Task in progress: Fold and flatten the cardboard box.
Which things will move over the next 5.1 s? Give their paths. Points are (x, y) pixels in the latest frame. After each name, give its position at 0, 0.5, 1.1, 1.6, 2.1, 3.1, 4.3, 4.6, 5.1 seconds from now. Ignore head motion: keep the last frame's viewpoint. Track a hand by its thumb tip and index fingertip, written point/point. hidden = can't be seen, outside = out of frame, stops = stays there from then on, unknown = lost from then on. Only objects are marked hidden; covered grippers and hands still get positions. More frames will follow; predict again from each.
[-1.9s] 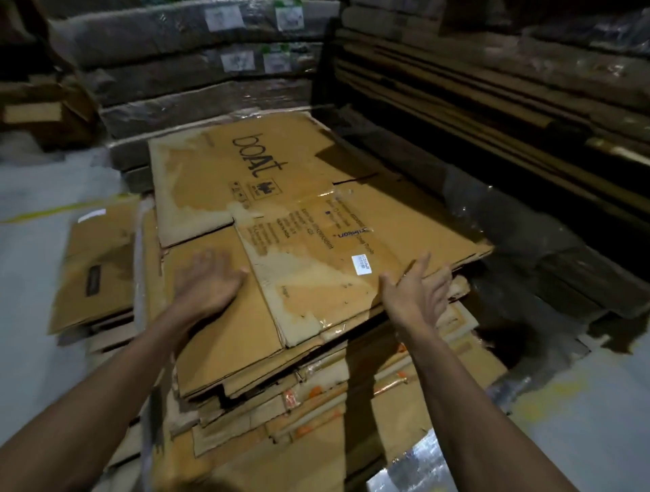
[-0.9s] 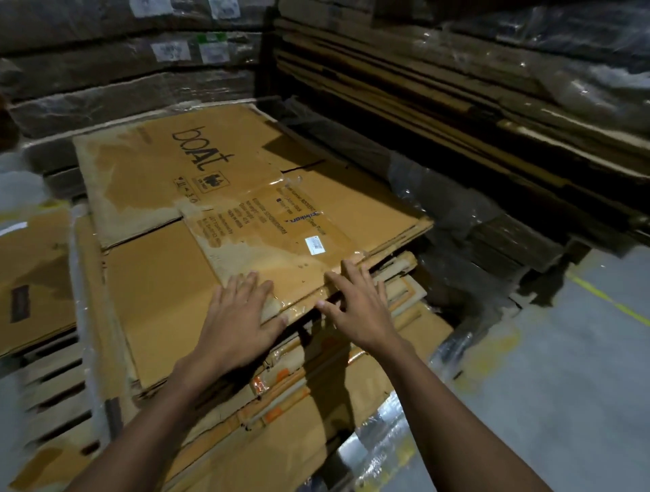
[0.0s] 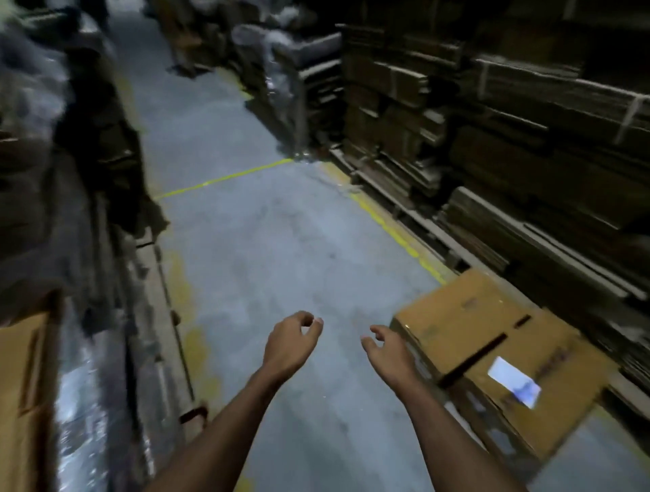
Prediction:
brown boAt cardboard box with barcode labels: (462, 325) (462, 325) (462, 325) (461, 327) (456, 329) (418, 377) (355, 461) (354, 466) (353, 469)
left hand: (319, 319)/(317, 322) (483, 296)/(465, 295) (457, 296)/(442, 288) (455, 305)/(441, 286) (453, 304)/(433, 304) (413, 336)/(391, 343) (330, 482)/outside outside outside
right hand: (361, 334)/(369, 327) (514, 328)/(523, 334) (480, 318)/(489, 335) (476, 324)/(503, 337) (474, 327)/(494, 348) (457, 353)/(474, 367) (392, 467)/(412, 451) (396, 479)/(414, 462) (393, 479)/(412, 459)

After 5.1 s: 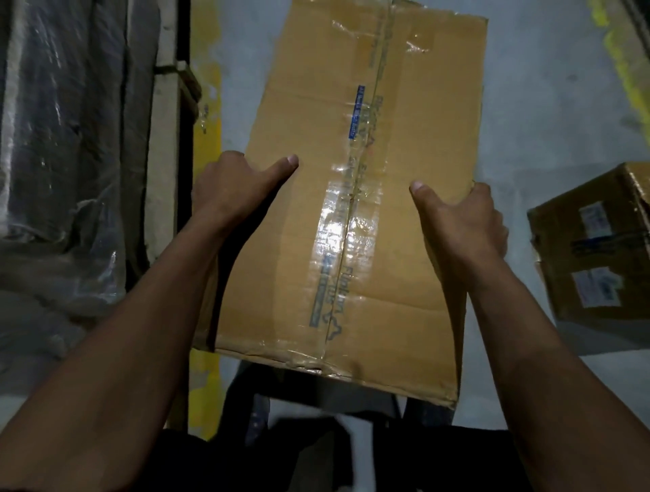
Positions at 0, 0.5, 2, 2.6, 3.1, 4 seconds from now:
brown boAt cardboard box with barcode labels: (350, 198) (352, 205) (281, 222) (316, 262) (318, 251) (329, 252)
left hand: (292, 154)/(248, 175) (272, 244)/(263, 226) (318, 251)/(290, 172) (341, 318)/(325, 279) (214, 275)/(163, 261) (275, 298)/(254, 291)
right hand: (422, 177)/(469, 185) (427, 241)/(457, 242) (404, 271)/(386, 287) (413, 271)/(421, 276) (389, 278)/(408, 281) (400, 284)/(420, 280)

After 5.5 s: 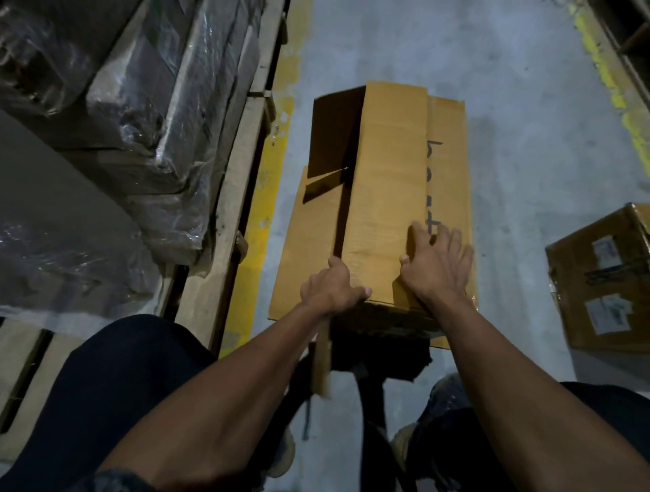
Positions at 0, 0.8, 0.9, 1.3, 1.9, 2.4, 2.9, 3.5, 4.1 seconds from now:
brown boAt cardboard box with barcode labels: (381, 213) (377, 216) (372, 223) (360, 206) (393, 239) (426, 250) (373, 271) (363, 282) (362, 263)
left hand: (369, 287)/(335, 266) (344, 306)/(339, 313) (338, 299)/(329, 308) (300, 219)/(257, 208) (316, 288)/(298, 273) (356, 268)/(348, 271) (299, 291)/(293, 295) (302, 258)/(294, 260) (345, 195)/(340, 170)
right hand: (403, 256)/(418, 222) (373, 246)/(399, 210) (394, 234)/(410, 210) (436, 217)/(432, 206) (462, 248)/(475, 220) (490, 270)/(502, 257) (433, 301)/(440, 278) (434, 273)/(444, 268) (431, 226)/(442, 220)

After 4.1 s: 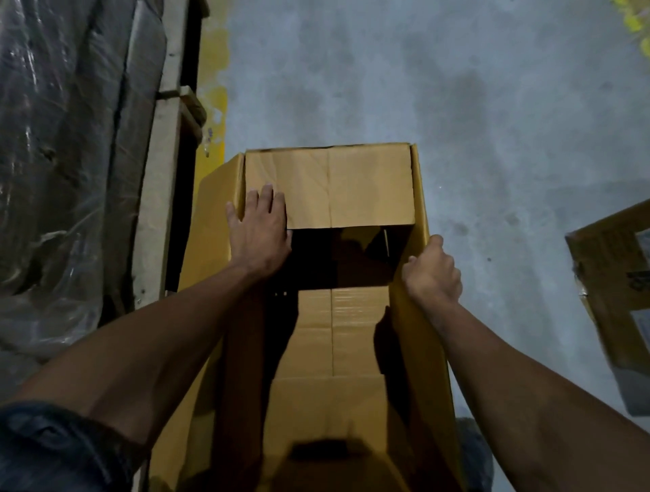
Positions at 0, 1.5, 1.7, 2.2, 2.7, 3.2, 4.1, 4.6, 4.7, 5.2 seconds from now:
brown boAt cardboard box with barcode labels: (327, 325) (326, 293) (324, 314) (324, 347) (330, 361) (339, 333) (361, 276) (347, 264) (353, 264) (330, 252)
left hand: (290, 230)/(278, 196) (296, 177)/(284, 143) (271, 233)/(243, 191) (236, 370)/(216, 358) (230, 385)/(229, 390) (167, 349)/(161, 372) (395, 428)/(375, 371) (405, 410)/(394, 350) (410, 414)/(399, 354) (396, 410)/(372, 407)
right hand: (416, 257)/(430, 244) (411, 258)/(426, 244) (409, 259)/(425, 248) (427, 378)/(441, 367) (444, 386)/(445, 373) (542, 364)/(536, 361) (602, 383)/(627, 395) (578, 356)/(569, 317) (576, 359)/(565, 324) (566, 349)/(582, 337)

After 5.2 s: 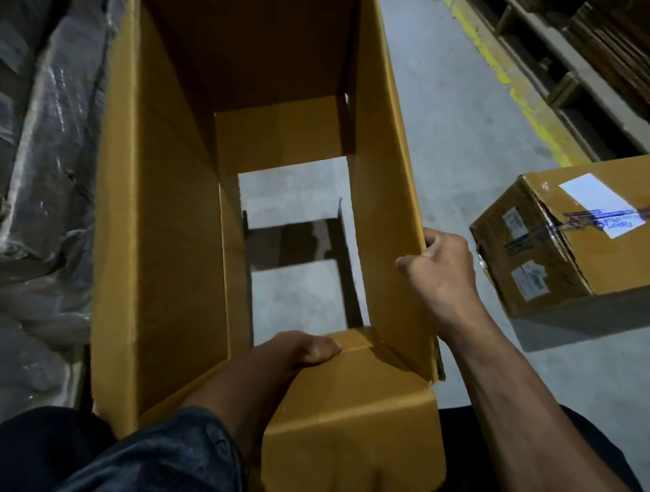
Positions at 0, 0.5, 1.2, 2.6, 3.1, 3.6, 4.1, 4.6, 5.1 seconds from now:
brown boAt cardboard box with barcode labels: (279, 223) (285, 218) (284, 207) hidden hidden hidden hidden outside outside
left hand: (339, 343)/(325, 352) (323, 286)/(314, 275) (183, 206)/(156, 192) unknown
right hand: (400, 248)/(399, 234) (402, 251)/(398, 231) (378, 245)/(385, 234) unknown

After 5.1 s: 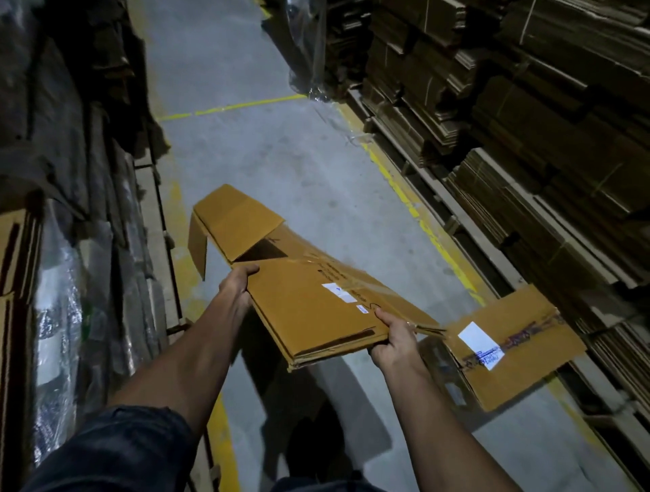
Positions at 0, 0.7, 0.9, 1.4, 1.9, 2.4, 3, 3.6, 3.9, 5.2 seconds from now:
brown boAt cardboard box with barcode labels: (300, 284) (378, 314) (397, 325) (403, 350) (396, 347) (374, 376) (354, 398) (329, 375) (283, 395) outside
left hand: (259, 269)/(255, 273) (304, 342)/(310, 350) (319, 375)/(339, 390) (306, 462)/(323, 439) (303, 452)/(343, 462) (274, 465)/(288, 468) (256, 444)/(254, 467) (207, 450)/(205, 456) outside outside
right hand: (368, 311)/(368, 309) (404, 306)/(413, 292) (420, 301)/(423, 297) (421, 313)/(425, 300) (421, 326)/(419, 310) (437, 354)/(434, 350) (442, 355)/(437, 363) (460, 352)/(462, 367) (451, 328)/(449, 346) (4, 238)/(15, 218)

